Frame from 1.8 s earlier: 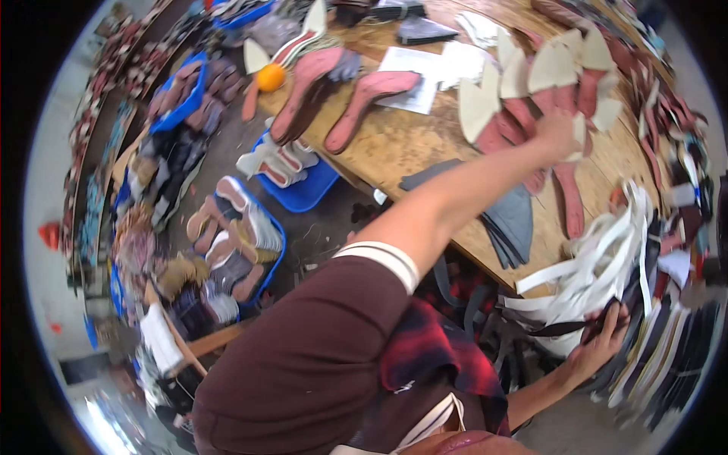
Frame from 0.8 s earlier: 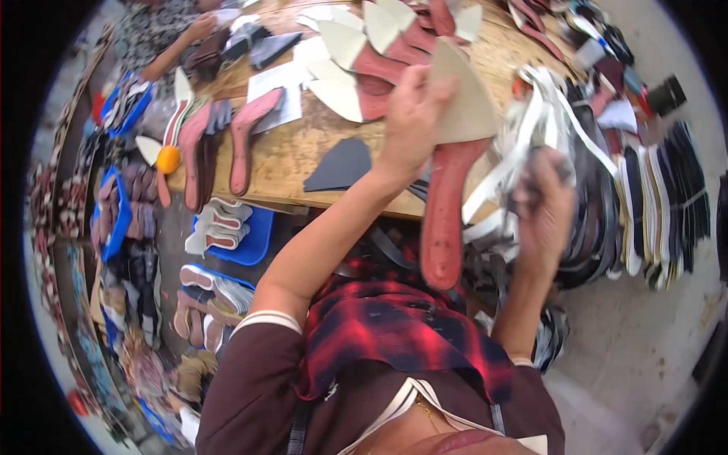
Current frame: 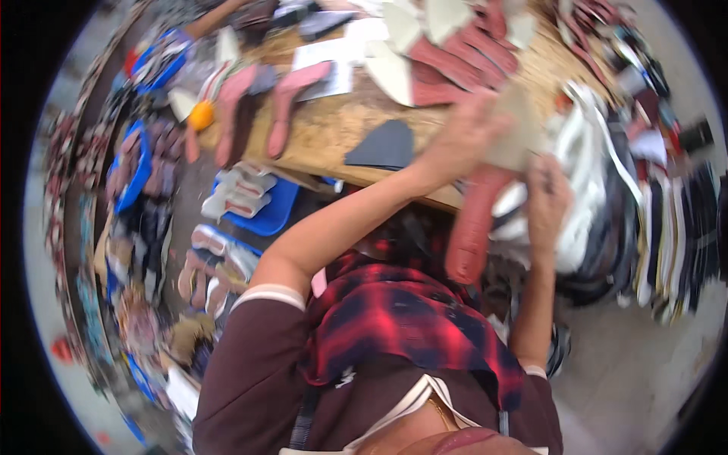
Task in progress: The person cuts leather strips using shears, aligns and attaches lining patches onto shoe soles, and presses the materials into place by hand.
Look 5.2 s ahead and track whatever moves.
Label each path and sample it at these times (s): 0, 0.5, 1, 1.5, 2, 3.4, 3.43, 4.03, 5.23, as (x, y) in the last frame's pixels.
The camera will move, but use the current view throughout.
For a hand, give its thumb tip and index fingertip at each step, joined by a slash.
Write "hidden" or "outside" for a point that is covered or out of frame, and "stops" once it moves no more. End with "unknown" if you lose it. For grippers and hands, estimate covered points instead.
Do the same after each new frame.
pink insole with cream toe: (489, 182) (430, 192) (495, 142) (492, 258) (494, 240) (458, 269) (458, 269) (451, 260) (518, 147)
black shears: (546, 180) (555, 236) (547, 245) (538, 255) (528, 265) hidden hidden hidden (549, 212)
dark brown leather strip: (512, 213) (495, 191) (526, 169) (542, 191) (541, 206) (516, 228) (520, 228) (510, 221) (573, 193)
left hand: (510, 121)/(504, 109) (386, 195)/(434, 155) (483, 184)/(476, 217) (438, 293)/(461, 227) (452, 276)/(471, 241) (440, 259)/(430, 259) (438, 260)/(428, 260) (410, 272)/(420, 263) (534, 175)/(521, 128)
right hand: (534, 164)/(534, 162) (544, 216)/(536, 210) (593, 191)/(582, 184) (529, 241)/(516, 232) (555, 252)/(525, 234) (535, 216)/(518, 218) (536, 216)/(518, 218) (536, 205)/(517, 209) (552, 175)/(542, 162)

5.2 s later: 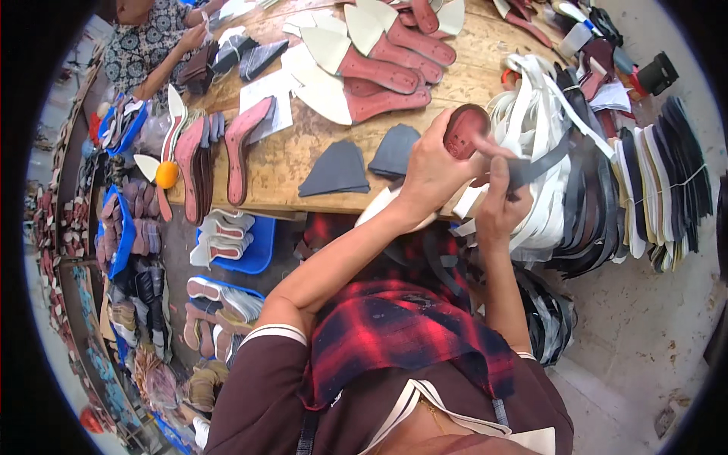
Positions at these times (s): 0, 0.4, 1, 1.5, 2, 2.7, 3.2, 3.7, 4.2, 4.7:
pink insole with cream toe: (461, 136) (428, 221) (490, 198) (501, 219) (472, 184) (435, 205) (430, 239) (387, 134) (399, 156) (376, 146)
black shears: (506, 196) (488, 228) hidden hidden hidden hidden (470, 238) (417, 192) (429, 168) hidden
dark brown leather strip: (529, 168) (512, 193) (495, 169) (501, 175) (459, 156) (424, 230) (425, 269) (400, 148) (420, 164) (399, 152)
left hand: (484, 160)/(460, 115) (447, 131)/(447, 118) (441, 149)/(442, 146) (463, 251)/(478, 199) (447, 222)/(464, 165) (408, 245)/(427, 189) (417, 226)/(429, 221) (366, 110)/(376, 114) (383, 134)/(412, 136) (364, 157)/(398, 147)
right hand: (500, 156)/(487, 146) (473, 192)/(463, 177) (457, 232)/(526, 179) (514, 171)/(512, 177) (507, 163)/(492, 169) (492, 180)/(488, 167) (480, 191)/(462, 188) (400, 185)/(404, 194) (425, 142)/(419, 151) (404, 197)/(391, 206)

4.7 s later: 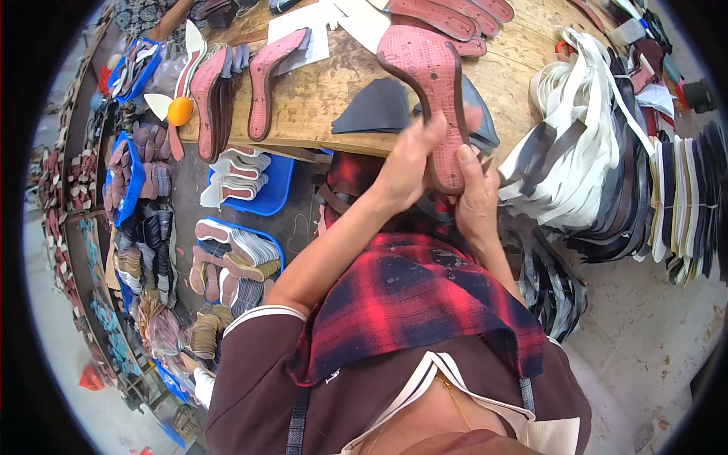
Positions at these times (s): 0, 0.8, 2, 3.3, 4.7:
pink insole with cream toe: (435, 91) (371, 105) (444, 171) (462, 139) (451, 163)
black shears: hidden hidden (474, 114) (524, 133) (510, 159)
dark brown leather strip: (460, 102) (381, 110) hidden hidden hidden
dark grey lining patch: (479, 108) (479, 108) (443, 93) (485, 82) (486, 149)
left hand: (423, 100)/(456, 97) (332, 51)/(340, 71) (432, 192)/(438, 172) (434, 141)/(440, 127) (426, 209)/(414, 153)
right hand: (458, 151)/(440, 158) (399, 147)/(410, 156) (463, 123)/(464, 106) (511, 110)/(504, 122) (502, 143)/(489, 153)

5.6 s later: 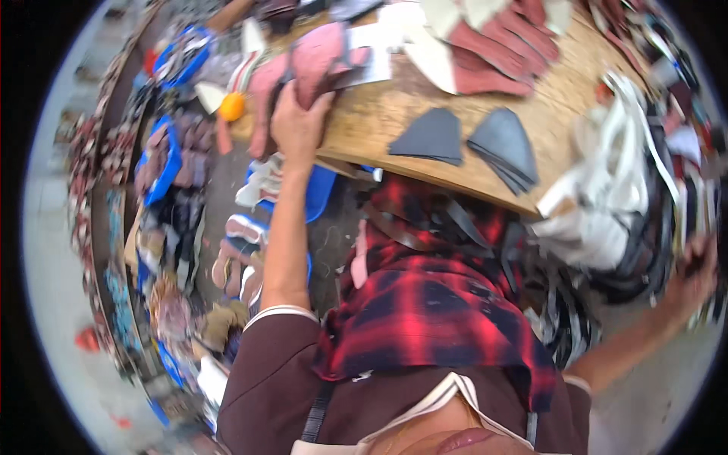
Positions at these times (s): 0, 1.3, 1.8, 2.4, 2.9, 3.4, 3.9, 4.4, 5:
pink insole with cream toe: (316, 63) (269, 82) stops
pink insole with cream toe: (469, 38) (469, 38) (484, 35) (570, 144) (534, 196) (544, 184) (551, 244) (600, 200) (559, 257)
black shears: (694, 264) (703, 302) (681, 268) (618, 181) (551, 209) hidden hidden hidden hidden
dark brown leather strip: hidden hidden (617, 272) (582, 239) (555, 182) (566, 171) (575, 219) (597, 223) (584, 241)
dark grey lining patch: (344, 51) (294, 61) stops
left hand: (325, 92)/(295, 80) (526, 205)/(530, 189) (453, 7)/(431, 1) (552, 80)/(550, 84) (528, 131)/(526, 131) (548, 129)/(540, 119) (503, 238)/(552, 190) (571, 263)/(549, 231) (491, 291)/(526, 228)

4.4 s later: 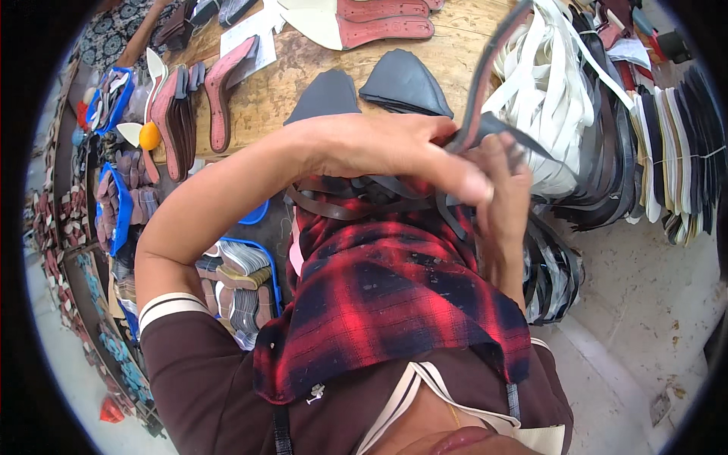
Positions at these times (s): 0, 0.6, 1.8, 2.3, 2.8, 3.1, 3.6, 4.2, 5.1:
pink insole with cream toe: (475, 97) (468, 190) (474, 189) (456, 216) (474, 147) (447, 151) (440, 68) (427, 151) (518, 147)
black shears: hidden hidden (521, 138) (534, 134) (551, 130) (553, 108) (525, 174) (497, 165) hidden
dark brown leather strip: (518, 136) (509, 163) (486, 151) (485, 178) (506, 112) (504, 101) (537, 142) (509, 135) (493, 187)
left hand: (477, 193)/(462, 162) (405, 248)/(438, 166) (445, 231)/(470, 181) (449, 206)/(441, 210) (464, 201)/(470, 120) (462, 211)/(474, 126) (469, 86)/(457, 20) (441, 32)/(438, 17) (474, 191)/(486, 124)
right hand: (491, 141)/(473, 142) (523, 176)/(504, 172) (505, 122)/(492, 125) (537, 132)/(519, 139) (552, 102)/(520, 81) (555, 70)/(525, 74) (517, 127)/(496, 108) (481, 123)/(462, 105) (529, 149)/(529, 121)

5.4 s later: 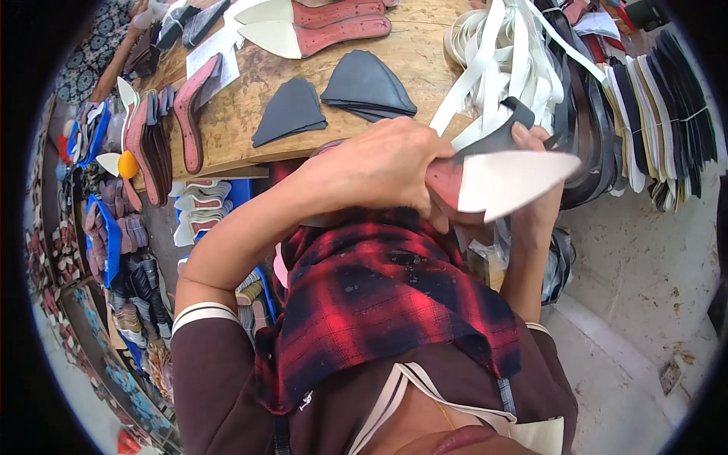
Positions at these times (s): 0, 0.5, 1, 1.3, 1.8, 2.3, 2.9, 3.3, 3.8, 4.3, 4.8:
pink insole with cream toe: (483, 182) (463, 165) (437, 202) (441, 185) (381, 164) (301, 75) (314, 100) (266, 121) (333, 94) (348, 100) (317, 113)
black shears: hidden (478, 210) hidden hidden hidden (373, 146) (377, 115) (380, 98) (397, 80) hidden hidden
dark brown leather strip: (495, 136) (444, 126) (407, 221) (425, 211) (379, 201) (322, 77) (334, 89) (292, 133) hidden hidden hidden
dark grey lining patch: (366, 81) (366, 81) (366, 81) (366, 81) (366, 81) (366, 81) (366, 81) (352, 84) (393, 100) (402, 99) (346, 85)
left hand: (435, 219)/(447, 162) (428, 208)/(452, 148) (392, 237)/(429, 186) (415, 200)/(418, 159) (361, 134)/(363, 141) (279, 64)/(293, 56) (276, 66)/(333, 63) (248, 123)/(291, 108) (344, 106)/(357, 100) (359, 110)/(368, 102) (340, 112)/(346, 116)
right hand: (519, 128)/(529, 140) (494, 155)/(472, 175) (478, 188)/(467, 184) (470, 177)/(469, 145) (419, 112)/(408, 108) (352, 143)/(358, 139) (346, 124)/(341, 148) (377, 105)/(374, 84) (383, 91)/(381, 77) (391, 82)/(387, 75) (396, 93)/(388, 80)

